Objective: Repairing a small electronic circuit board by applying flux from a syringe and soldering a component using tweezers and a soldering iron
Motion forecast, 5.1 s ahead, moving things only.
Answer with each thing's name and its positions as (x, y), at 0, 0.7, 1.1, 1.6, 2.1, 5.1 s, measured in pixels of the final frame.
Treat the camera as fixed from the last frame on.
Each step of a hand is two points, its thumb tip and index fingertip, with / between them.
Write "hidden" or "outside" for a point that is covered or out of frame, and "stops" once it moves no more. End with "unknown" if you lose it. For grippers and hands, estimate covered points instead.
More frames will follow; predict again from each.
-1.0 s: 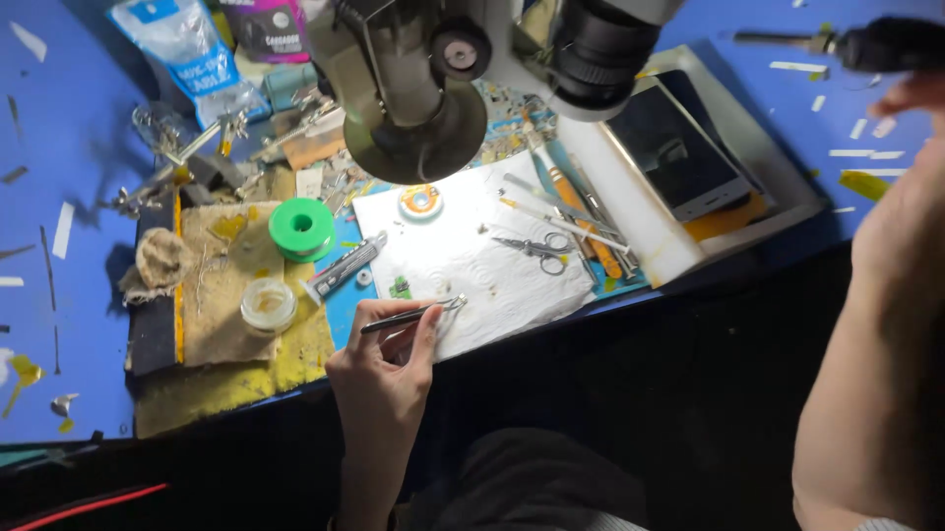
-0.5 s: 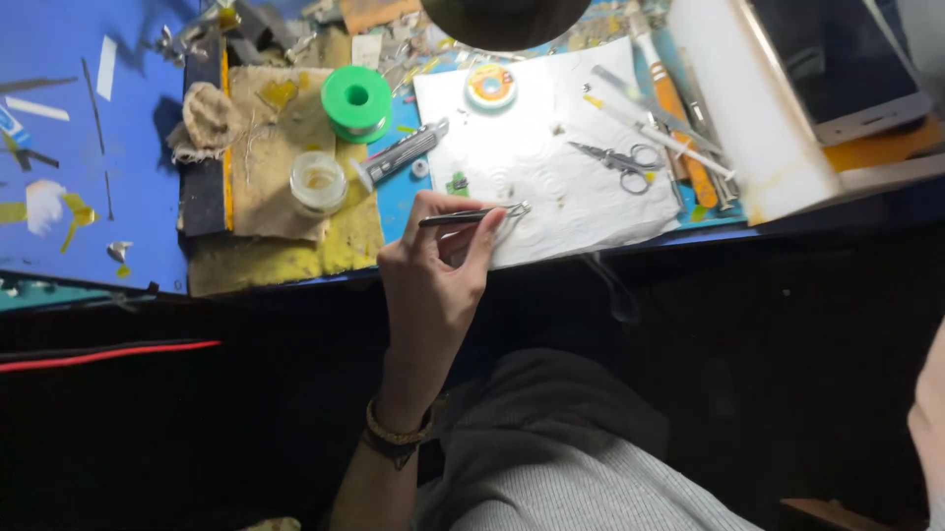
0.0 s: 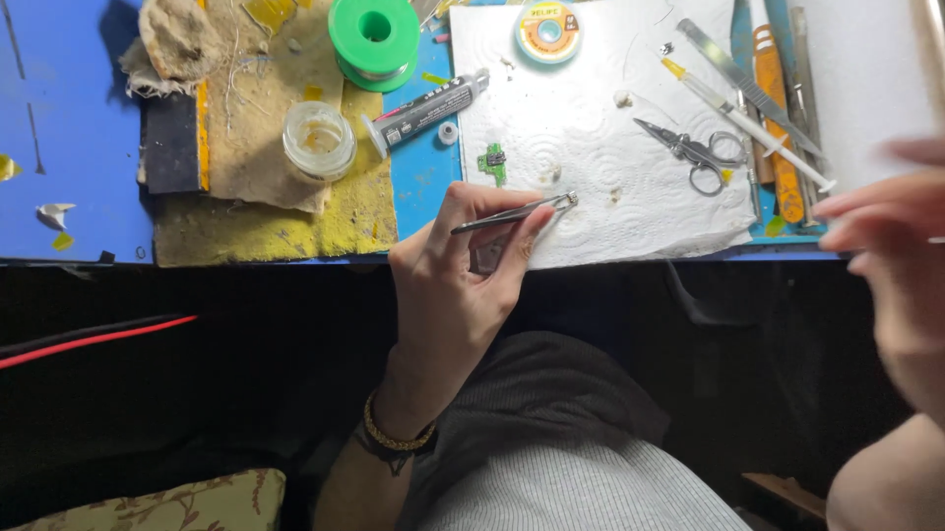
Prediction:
curved metal tweezers: (511, 215) (508, 213) (489, 226) (707, 230) (644, 175) (779, 180)
left hand: (547, 215)/(524, 207) (544, 210)/(517, 197) (526, 230)/(498, 206) (627, 288)/(631, 281) (466, 168)/(484, 153) (549, 202)/(529, 156)
right hand: (849, 204)/(806, 250) (653, 198)/(658, 190) (662, 208)/(663, 200) (705, 261)/(670, 246) (653, 179)/(650, 152) (811, 231)/(787, 263)

